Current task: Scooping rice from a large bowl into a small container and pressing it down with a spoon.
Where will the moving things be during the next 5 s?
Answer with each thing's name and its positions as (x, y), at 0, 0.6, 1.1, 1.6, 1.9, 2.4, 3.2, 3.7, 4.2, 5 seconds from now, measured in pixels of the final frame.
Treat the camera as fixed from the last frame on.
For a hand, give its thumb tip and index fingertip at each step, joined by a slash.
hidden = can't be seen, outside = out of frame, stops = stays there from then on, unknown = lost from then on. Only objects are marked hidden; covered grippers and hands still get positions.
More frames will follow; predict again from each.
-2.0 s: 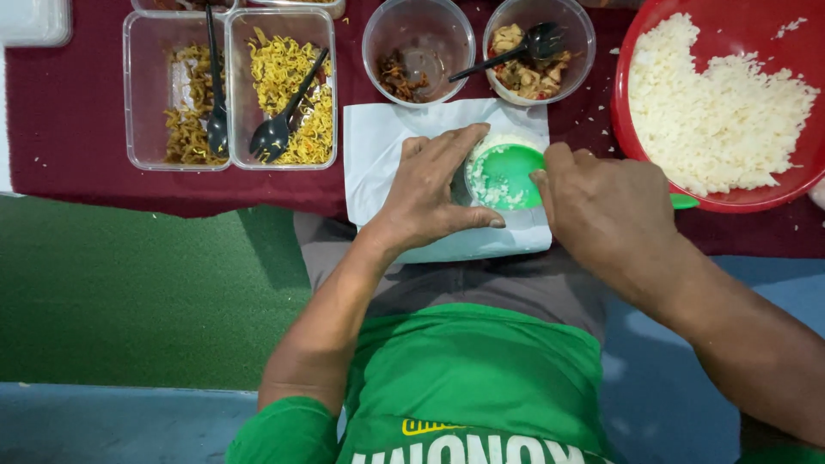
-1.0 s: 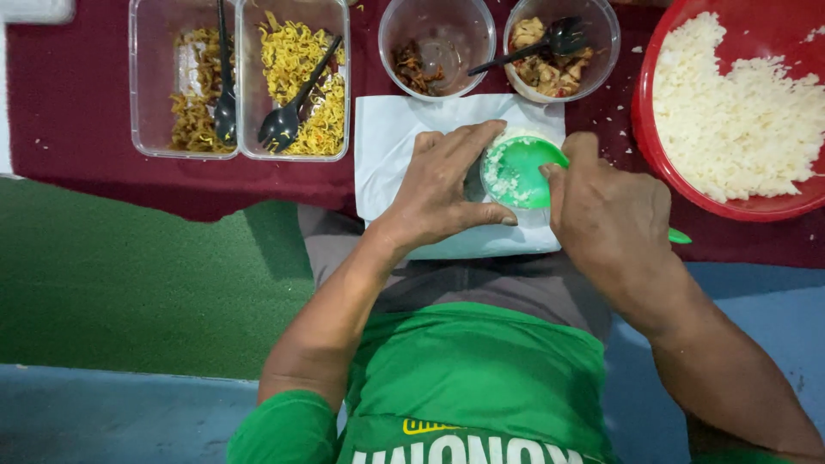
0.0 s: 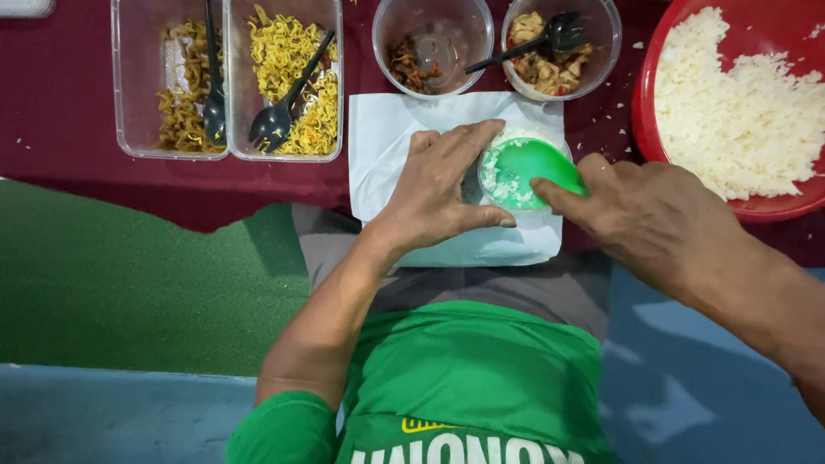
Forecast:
right hand: (615, 200)/(544, 181) (552, 224)/(541, 179) (564, 223)/(560, 178) (595, 213)/(555, 180) (590, 199)/(562, 180) (607, 201)/(556, 180) (598, 197)/(548, 174) (610, 197)/(551, 180) (613, 221)/(568, 181) (609, 194)/(548, 172)

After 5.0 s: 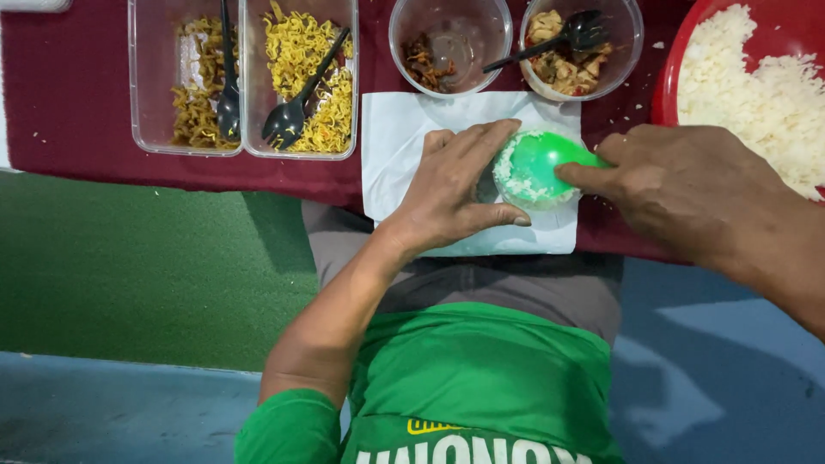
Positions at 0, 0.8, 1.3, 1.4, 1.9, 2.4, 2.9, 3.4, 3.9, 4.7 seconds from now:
green plastic rice spoon: (552, 164) (549, 165) (568, 165) (593, 173) (592, 162) (607, 162) (571, 177) (565, 167) (556, 164) (623, 167)
left hand: (527, 224)/(516, 125) (530, 227)/(517, 126) (532, 227)/(521, 125) (532, 227)/(519, 125) (533, 242)/(521, 117) (534, 228)/(518, 119) stops
right hand: (630, 194)/(566, 171) (618, 199)/(563, 177) (604, 211)/(583, 173) (612, 203)/(607, 160) (594, 184)/(592, 189) (605, 208)/(630, 222) (595, 223)/(589, 191) (589, 215)/(585, 199) (599, 230)/(578, 198) (589, 194)/(607, 190)

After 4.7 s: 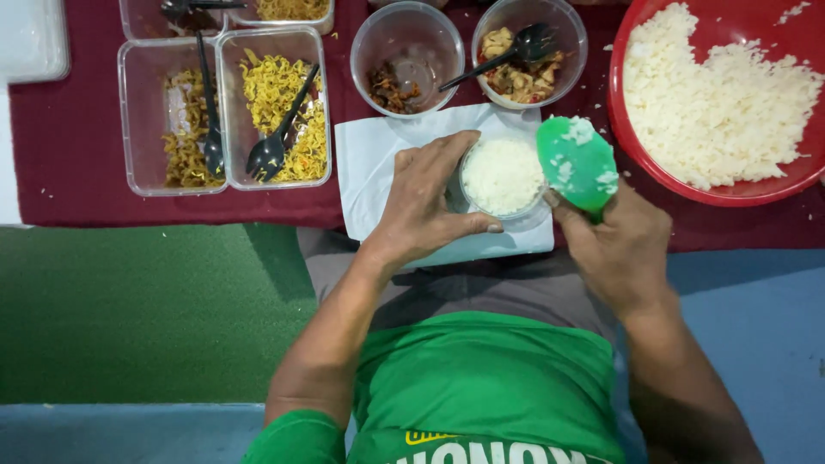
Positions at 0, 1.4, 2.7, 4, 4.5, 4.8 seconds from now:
green plastic rice spoon: (580, 168) (544, 147) (513, 164) (559, 139) (546, 134) (538, 118)
left hand: (502, 234)/(477, 137) (500, 233)/(465, 128) (500, 228)/(471, 130) (503, 231)/(465, 124) (506, 238)/(463, 121) (508, 237)/(461, 118)
right hand: (553, 196)/(569, 191) (556, 187)/(554, 153) (552, 210)/(548, 206) (548, 172)/(562, 197) (548, 164)/(552, 180) (536, 148)/(540, 143)

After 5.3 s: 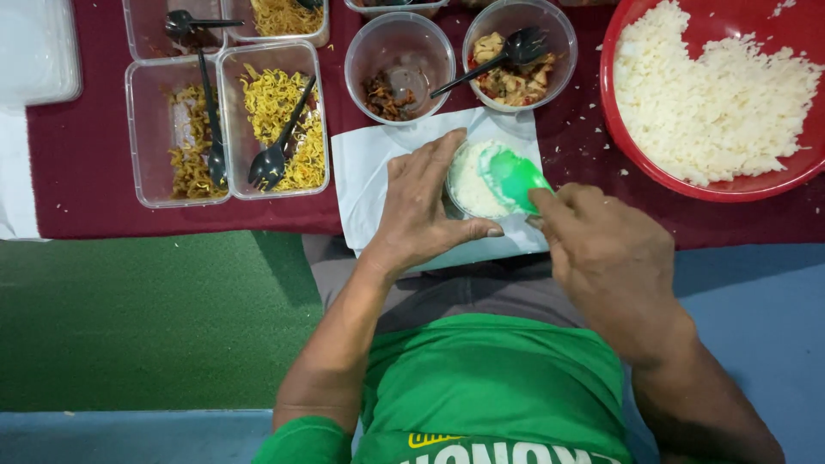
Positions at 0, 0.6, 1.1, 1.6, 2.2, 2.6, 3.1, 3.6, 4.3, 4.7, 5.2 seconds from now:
green plastic rice spoon: (520, 180) (510, 171) (508, 170) (504, 168) (536, 161) (534, 148) (533, 139) (522, 124) (577, 128) (531, 181) (522, 176)
right hand: (548, 221)/(531, 193) (523, 203)/(534, 203) (543, 213)/(539, 206) (547, 200)/(534, 188) (532, 196)/(537, 162) (535, 175)/(540, 183) (532, 174)/(531, 154) (535, 154)/(526, 143) (575, 172)/(587, 196) (541, 224)/(546, 191) (528, 227)/(536, 193)

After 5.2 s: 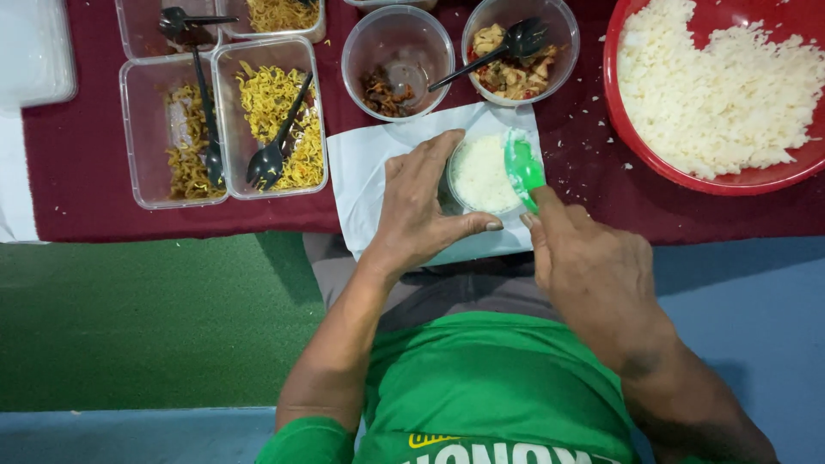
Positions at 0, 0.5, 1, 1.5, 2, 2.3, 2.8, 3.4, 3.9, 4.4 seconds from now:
green plastic rice spoon: (523, 171) (516, 172) (513, 168) (505, 165) (502, 167) (503, 170) (497, 180) (550, 147) (541, 127) (557, 124)
right hand: (529, 223)/(537, 189) (518, 219)/(528, 190) (515, 213)/(531, 213) (513, 213)/(528, 215) (520, 209)/(534, 203) (542, 210)/(519, 174) (532, 210)/(509, 186) (534, 181)/(548, 189) (540, 164)/(548, 176) (561, 170)/(567, 141)

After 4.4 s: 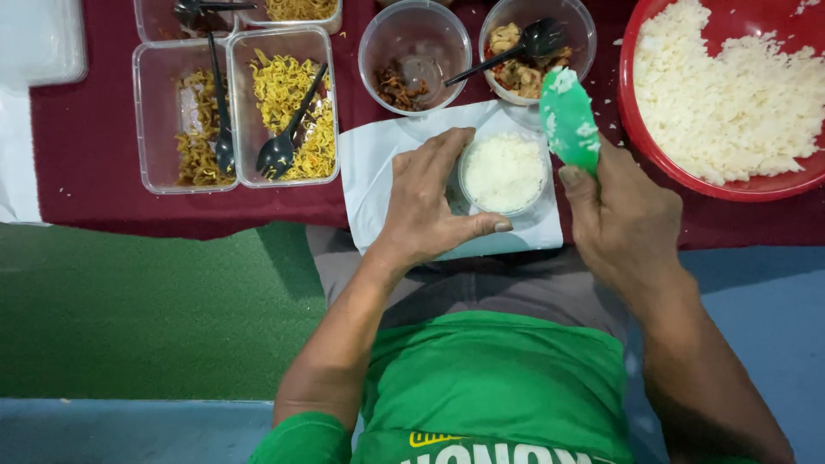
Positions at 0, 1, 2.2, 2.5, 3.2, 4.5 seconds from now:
green plastic rice spoon: (571, 124) (524, 166) (516, 165) (514, 164) (514, 176) (516, 158)
right hand: (574, 169)/(580, 141) (547, 207)/(545, 203) (546, 213)/(538, 197) (539, 207)/(545, 203) (564, 197)/(531, 182) (577, 172)/(537, 162)

